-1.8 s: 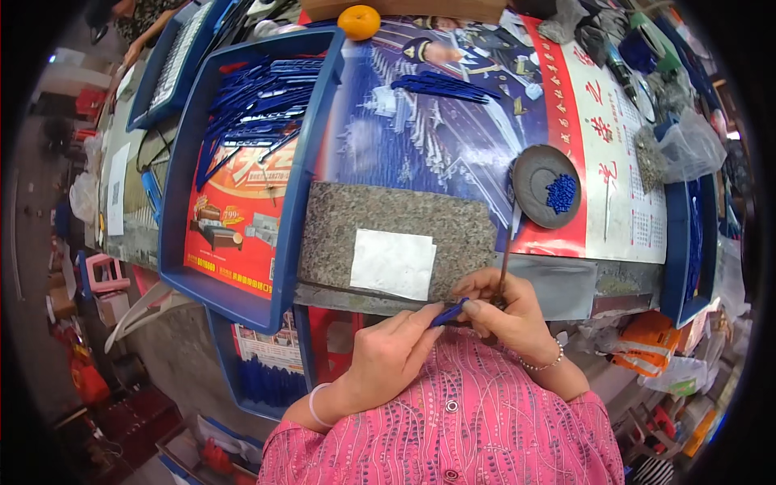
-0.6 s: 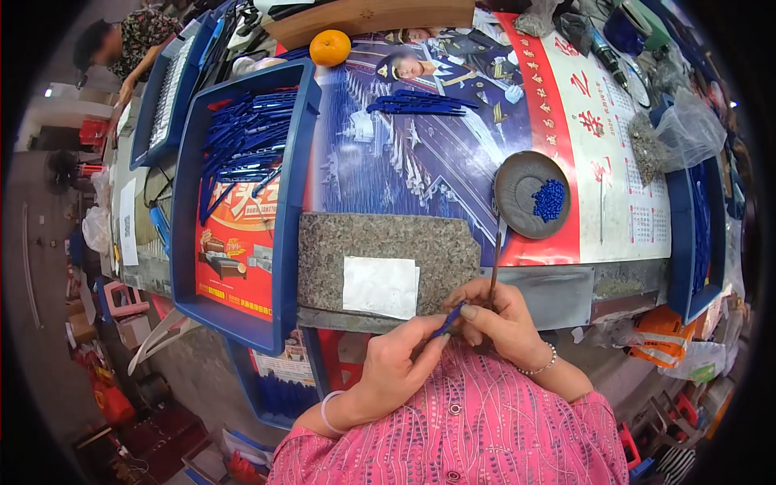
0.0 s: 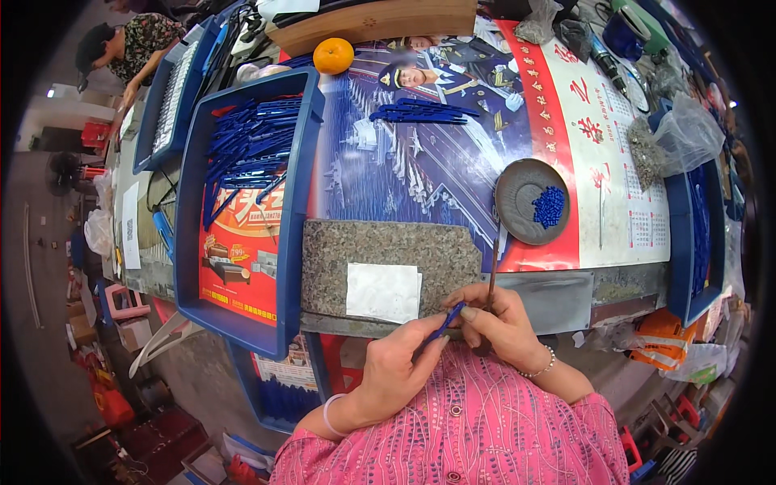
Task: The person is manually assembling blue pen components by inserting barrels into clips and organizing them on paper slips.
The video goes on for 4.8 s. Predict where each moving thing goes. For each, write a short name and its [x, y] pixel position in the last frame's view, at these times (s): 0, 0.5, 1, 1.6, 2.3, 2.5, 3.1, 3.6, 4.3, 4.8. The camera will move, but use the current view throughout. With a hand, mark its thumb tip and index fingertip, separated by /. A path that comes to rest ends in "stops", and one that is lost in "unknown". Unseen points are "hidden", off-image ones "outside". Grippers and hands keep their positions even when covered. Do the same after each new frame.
blue pen barrel: [444, 325] [445, 329] [446, 334] [443, 344] [416, 364] [408, 364] [399, 370] [362, 359] hidden hidden
thin metal hand tool with brown handle: [492, 281] [488, 290] [484, 291] [483, 295] [473, 301] [466, 305] [456, 313] [424, 348] [397, 359] [398, 355]
left hand: [441, 343]/[440, 318] [445, 342]/[445, 325] [440, 343]/[447, 331] [444, 354]/[446, 336] [423, 341]/[445, 344] [418, 342]/[441, 344] [407, 351]/[428, 354] [354, 366]/[368, 356] [267, 323]/[262, 319] [284, 361]/[284, 356]
right hand: [466, 311]/[449, 301] [460, 309]/[450, 306] [459, 311]/[447, 309] [458, 318]/[457, 320] [448, 318]/[444, 320] [441, 320]/[438, 325] [427, 333]/[432, 335] [402, 379]/[410, 364] [382, 375]/[384, 366] [381, 372]/[383, 366]

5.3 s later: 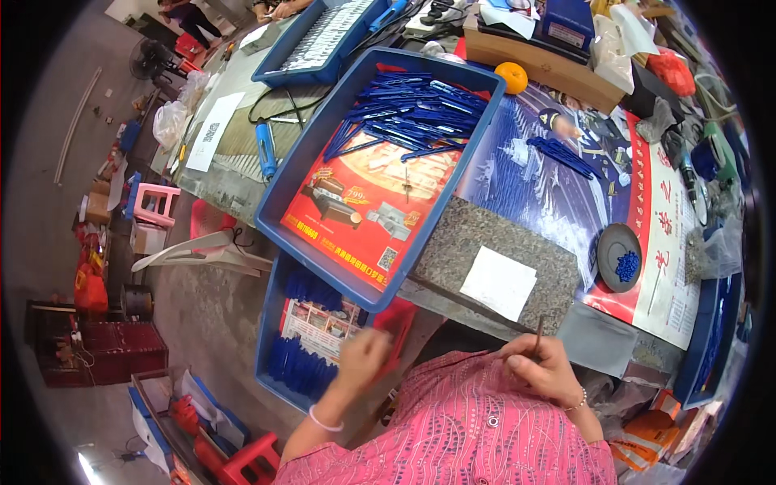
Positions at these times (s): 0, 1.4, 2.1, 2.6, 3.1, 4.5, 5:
thin metal hand tool with brown handle: [536, 344] [469, 363] [472, 360] [457, 364] stops
left hand: [383, 337]/[385, 338] [348, 286]/[328, 273] [319, 304]/[308, 294] [323, 336]/[311, 318] [314, 325]/[311, 321] [325, 321]/[318, 320] [327, 319]/[320, 320]
right hand: [510, 363]/[501, 359] [456, 380]/[457, 370] [463, 378]/[461, 366] [453, 379]/[453, 366] [449, 378]/[452, 367] [448, 376]/[449, 364] [449, 375]/[448, 362]

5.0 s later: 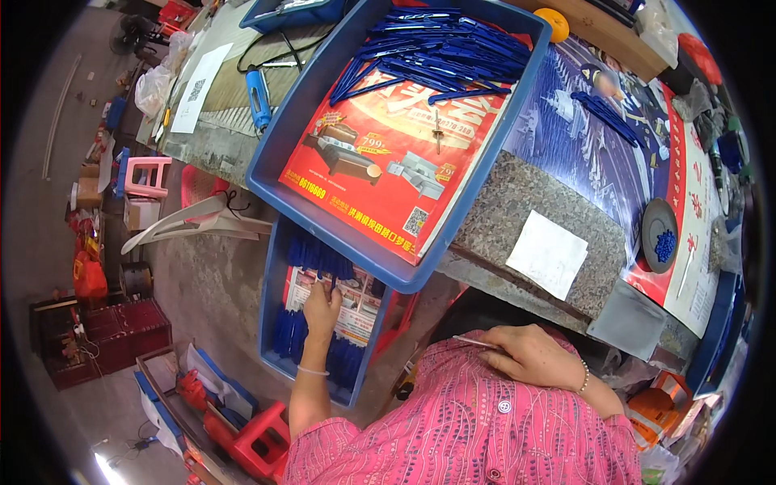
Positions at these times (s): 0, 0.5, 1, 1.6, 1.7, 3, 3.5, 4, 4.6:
thin metal hand tool with brown handle: [489, 346] [521, 339] [599, 325] [622, 343] [621, 342] [654, 298] [653, 297] [681, 259] [662, 223]
blue pen barrel: hidden hidden hidden hidden hidden [616, 314] [611, 312] [662, 357] [709, 364]
left hand: [335, 288]/[327, 290] [310, 259]/[302, 259] [472, 200]/[480, 187] [595, 132]/[597, 126] [595, 134]/[598, 130] [591, 339]/[597, 316] [578, 337]/[588, 314] [629, 396]/[649, 373] [704, 378]/[704, 369]
right hand: [486, 360]/[484, 344] [516, 355]/[511, 341] [582, 341]/[577, 337] [610, 352]/[605, 345] [610, 349]/[605, 341] [633, 305]/[626, 295] [632, 298]/[630, 299] [672, 257]/[673, 251] [661, 237]/[666, 235]

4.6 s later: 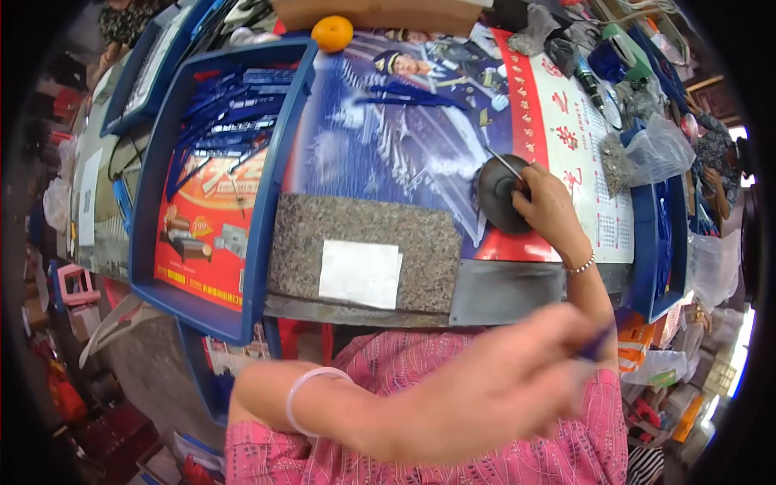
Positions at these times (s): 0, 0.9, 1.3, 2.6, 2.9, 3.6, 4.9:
thin metal hand tool with brown handle: [517, 176] [517, 255] [511, 266] [496, 297] [495, 283] [491, 314] [453, 325]
blue pen barrel: [593, 347] [455, 278] [457, 279] [452, 273] [460, 279] [456, 279] [447, 289]
left hand: [579, 374]/[593, 349] [443, 315]/[456, 298] [444, 317]/[458, 298] [436, 327]/[443, 302] [439, 333]/[448, 310] [437, 333]/[446, 306] [424, 337]/[424, 315]
right hand: [520, 191]/[527, 186] [514, 279]/[502, 278] [510, 291]/[502, 287] [454, 317]/[464, 291] [491, 308]/[477, 285] [455, 323]/[464, 307] [440, 330]/[448, 325]

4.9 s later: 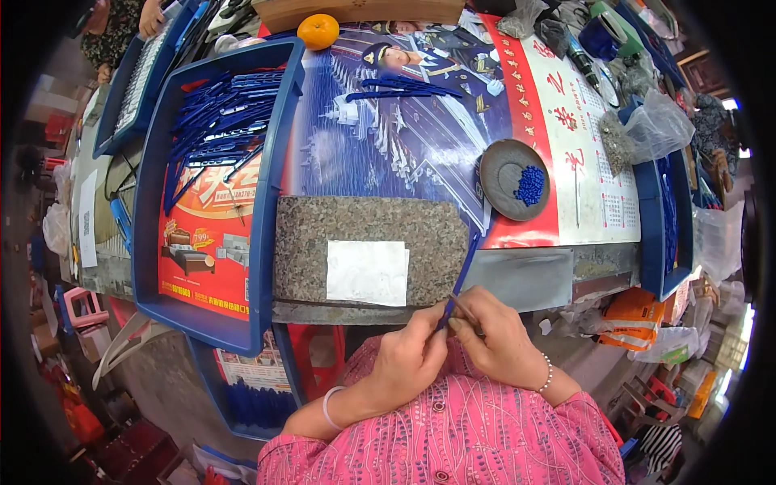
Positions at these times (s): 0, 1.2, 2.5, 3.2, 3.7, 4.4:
thin metal hand tool with brown handle: [469, 316] [472, 327] [447, 309] [471, 274] [468, 277] [462, 319]
blue pen barrel: [461, 280] [443, 274] [447, 274] [443, 280] stops
left hand: [441, 330]/[440, 308] [428, 330]/[435, 306] [424, 322]/[425, 300] [426, 326]/[427, 315] [421, 324]/[422, 317] [419, 327]/[420, 299]
right hand: [457, 322]/[465, 316] [444, 325]/[451, 318] [436, 315]/[444, 310] [431, 292]/[430, 283] [425, 291]/[425, 283] [433, 329]/[435, 314]

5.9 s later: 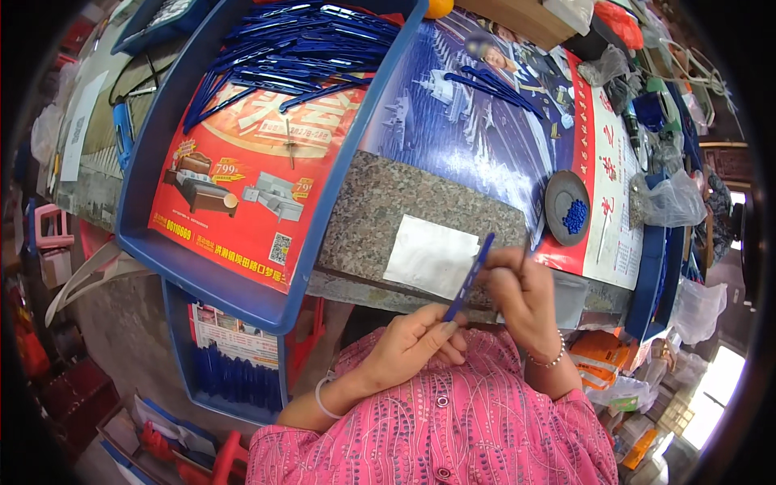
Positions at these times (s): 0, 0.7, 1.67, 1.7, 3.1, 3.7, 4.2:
thin metal hand tool with brown handle: [519, 274] [500, 331] [535, 314] [536, 313] [516, 322] [420, 355] [432, 347]
blue pen barrel: [469, 278] [450, 254] [446, 256] [446, 256] [456, 348] hidden hidden
left hand: [449, 326]/[460, 325] [444, 308]/[456, 314] [442, 307]/[452, 313] [442, 308]/[451, 313] [420, 355]/[421, 343] [198, 290]/[194, 288] [143, 309]/[134, 296]
right hand: [495, 266]/[484, 265] [482, 326]/[464, 301] [527, 303]/[504, 291] [526, 303]/[503, 290] [480, 355]/[482, 335] [425, 376]/[418, 357] [429, 363]/[420, 346]

